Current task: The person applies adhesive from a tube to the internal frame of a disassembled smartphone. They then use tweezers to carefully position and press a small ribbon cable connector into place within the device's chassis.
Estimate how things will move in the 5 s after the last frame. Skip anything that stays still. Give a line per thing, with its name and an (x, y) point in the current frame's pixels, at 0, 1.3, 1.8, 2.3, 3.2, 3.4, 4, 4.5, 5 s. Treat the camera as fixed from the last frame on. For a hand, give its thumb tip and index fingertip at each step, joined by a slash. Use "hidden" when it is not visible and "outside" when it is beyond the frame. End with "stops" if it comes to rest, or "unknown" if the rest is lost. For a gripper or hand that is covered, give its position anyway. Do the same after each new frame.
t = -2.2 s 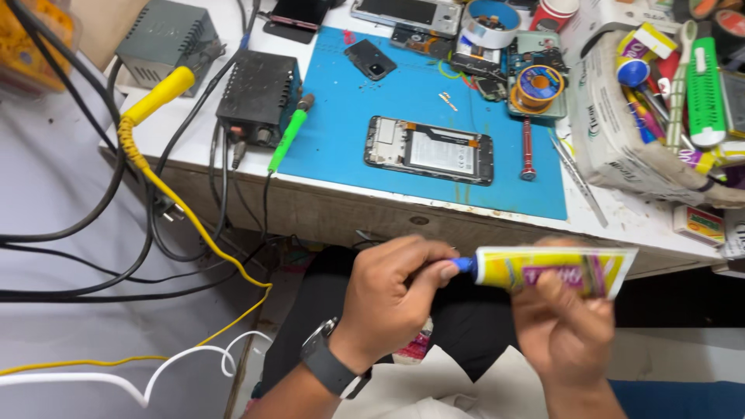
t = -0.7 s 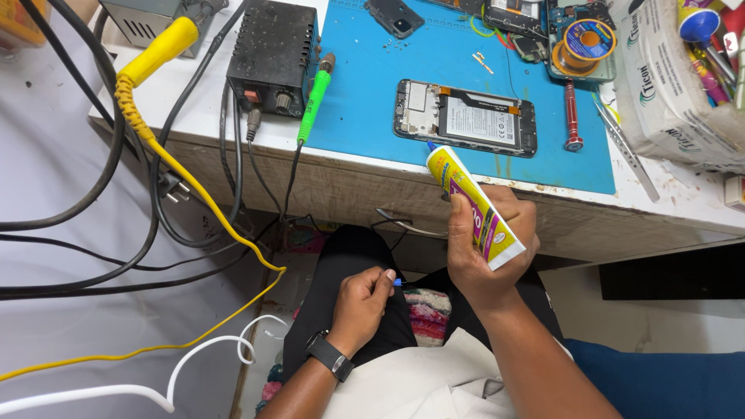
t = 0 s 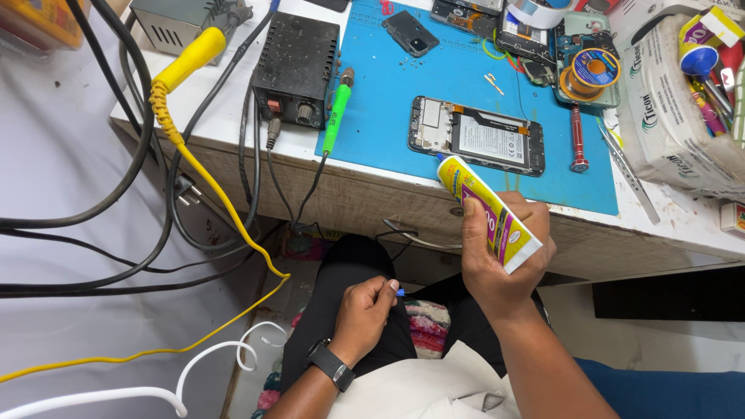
yellow T7000 adhesive tube: (489, 214) (507, 216) (502, 213) (507, 219) (496, 213) (493, 213) (493, 212) (522, 221) (630, 304)
left hand: (396, 280)/(392, 307) (394, 280)/(389, 307) (394, 280)/(388, 307) (392, 280)/(388, 307) (392, 280)/(389, 306) (393, 281)/(389, 306) (392, 279)/(388, 306) (392, 280)/(387, 308) (408, 286)/(409, 287)
right hand: (469, 201)/(491, 211) (492, 204)/(514, 216) (486, 202)/(508, 214) (492, 209)/(513, 221) (481, 204)/(503, 215) (478, 203)/(499, 214) (478, 202)/(500, 213) (510, 213)/(532, 221) (640, 309)/(624, 286)

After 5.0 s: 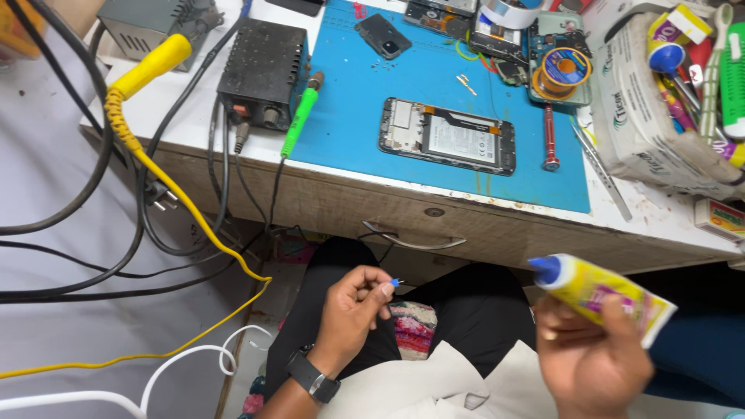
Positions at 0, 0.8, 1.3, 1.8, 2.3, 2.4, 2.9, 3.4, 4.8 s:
yellow T7000 adhesive tube: (605, 297) (564, 299) (561, 301) (561, 304) (566, 312) (565, 312) (542, 280) outside (700, 52)
small blue tube cap: (393, 283) (443, 294) (442, 295) (442, 294) (441, 294) (440, 294) (591, 183) (706, 97) hidden
left hand: (390, 285)/(393, 286) (440, 302)/(441, 291) (441, 302)/(442, 291) (442, 302)/(441, 292) (440, 303)/(439, 294) (440, 304)/(439, 294) (466, 297)/(479, 287) (464, 247)/(488, 229) (411, 207)/(414, 184)
right hand: (615, 301)/(600, 279) (569, 300)/(562, 303) (566, 300)/(559, 301) (563, 305)/(556, 301) (559, 312)/(556, 308) (558, 312)/(557, 305) (550, 281)/(535, 280) outside/(741, 15) (477, 86)/(485, 87)

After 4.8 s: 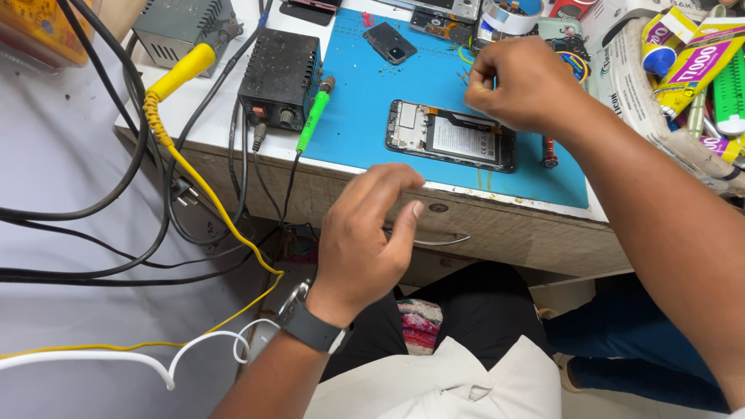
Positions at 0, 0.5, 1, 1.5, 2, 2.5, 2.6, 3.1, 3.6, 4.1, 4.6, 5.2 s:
disassembled smartphone chassis: (451, 135) (454, 138) (472, 137) (486, 140) (478, 138) (476, 138) (478, 140) (478, 141) (479, 143) (475, 140) (464, 139) (459, 138)
small ribbon cable connector: (466, 79) (517, 113) (583, 156) (596, 152) (521, 138) (445, 124) (447, 125) (448, 127) (448, 131) (456, 131) stops
left hand: (413, 205)/(415, 183) (409, 175)/(386, 121) (425, 161)/(421, 117) (438, 143)/(435, 126) (427, 142)/(426, 125) (426, 138)/(422, 124) (422, 138)/(426, 122) (422, 140)/(433, 126) (411, 144)/(443, 134) (418, 142)/(444, 131) stops
right hand: (477, 93)/(485, 94) (517, 169)/(518, 172) (557, 160)/(546, 165) (580, 162)/(566, 163) (530, 134)/(529, 132) (460, 139)/(468, 130) (461, 138)/(467, 130) (464, 138)/(471, 130) (470, 138)/(474, 129) (463, 138)/(473, 125) (479, 139)/(476, 131) (473, 138)/(472, 130)

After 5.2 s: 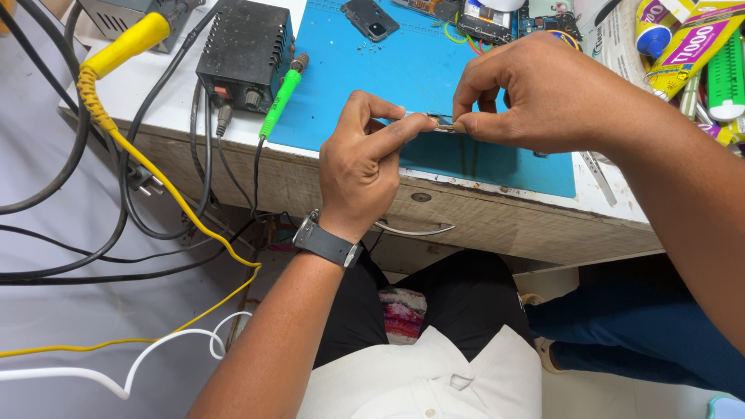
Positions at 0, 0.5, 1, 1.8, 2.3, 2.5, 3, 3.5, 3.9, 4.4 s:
disassembled smartphone chassis: (451, 127) (472, 130) (455, 125) (451, 125) (455, 122) (452, 122) (453, 121) (450, 116) (458, 117) (451, 115)
left hand: (406, 129)/(434, 121) (403, 130)/(435, 121) (401, 130)/(435, 117) (407, 129)/(434, 118) (408, 129)/(436, 117) (406, 128)/(434, 111) (410, 128)/(425, 113) (396, 123)/(435, 111) (391, 123)/(433, 108) (393, 121)/(434, 104)
right hand: (466, 127)/(465, 118) (474, 110)/(465, 105) (474, 149)/(466, 129) (481, 139)/(457, 123) (479, 144)/(448, 128) (480, 141)/(450, 125) (482, 141)/(450, 126) (486, 136)/(452, 120) (476, 132)/(474, 112) (483, 126)/(466, 116)

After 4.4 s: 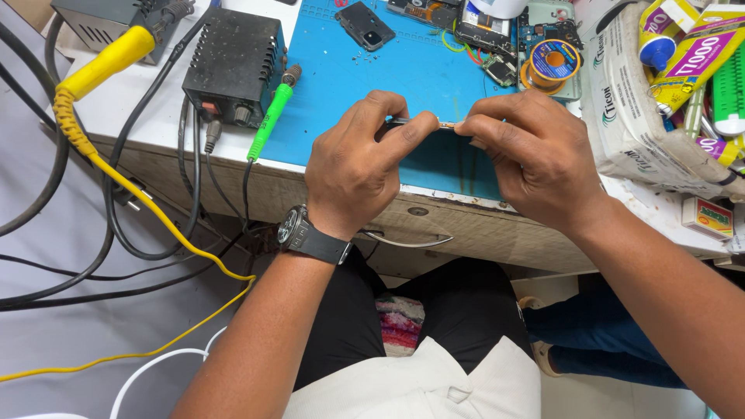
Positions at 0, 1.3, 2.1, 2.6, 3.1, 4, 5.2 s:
small ribbon cable connector: (446, 125) (442, 118) (435, 116) (436, 119) (441, 123) (446, 125) (425, 122)
left hand: (389, 131)/(431, 116) (383, 124)/(428, 112) (381, 128)/(427, 113) (382, 127)/(427, 113) (382, 127)/(425, 111) (386, 128)/(431, 117) (402, 124)/(412, 101)
right hand: (482, 136)/(465, 128) (458, 105)/(453, 98) (449, 115)/(452, 109) (447, 120)/(451, 112) (468, 119)/(460, 105) (473, 142)/(463, 135) (473, 147)/(433, 129)

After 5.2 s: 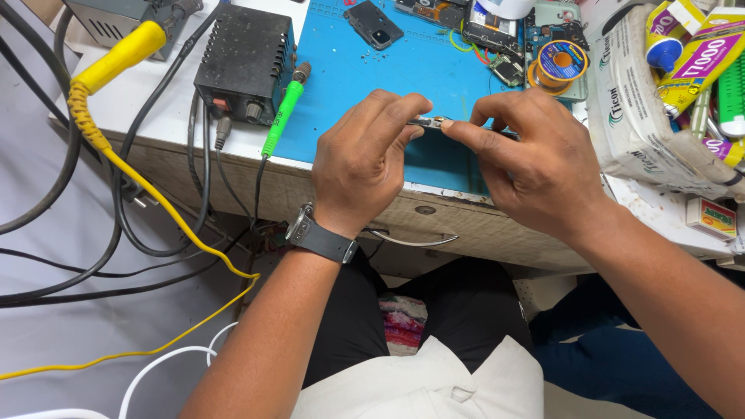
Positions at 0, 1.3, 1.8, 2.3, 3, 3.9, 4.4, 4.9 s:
disassembled smartphone chassis: (448, 123) (460, 127) (458, 127) (467, 128) (457, 127) (454, 127) stops
small ribbon cable connector: (438, 121) (457, 127) (456, 127) (461, 127) (455, 127) (453, 129) stops
left hand: (414, 122)/(426, 100) (398, 129)/(445, 121) (401, 129)/(448, 122) (399, 130)/(447, 123) stops
right hand: (484, 147)/(446, 128) (489, 142)/(477, 129) (497, 151)/(472, 133) (487, 125)/(484, 118) (473, 130)/(472, 126) (469, 134)/(471, 127) (459, 131)/(470, 124) (462, 129)/(471, 123)

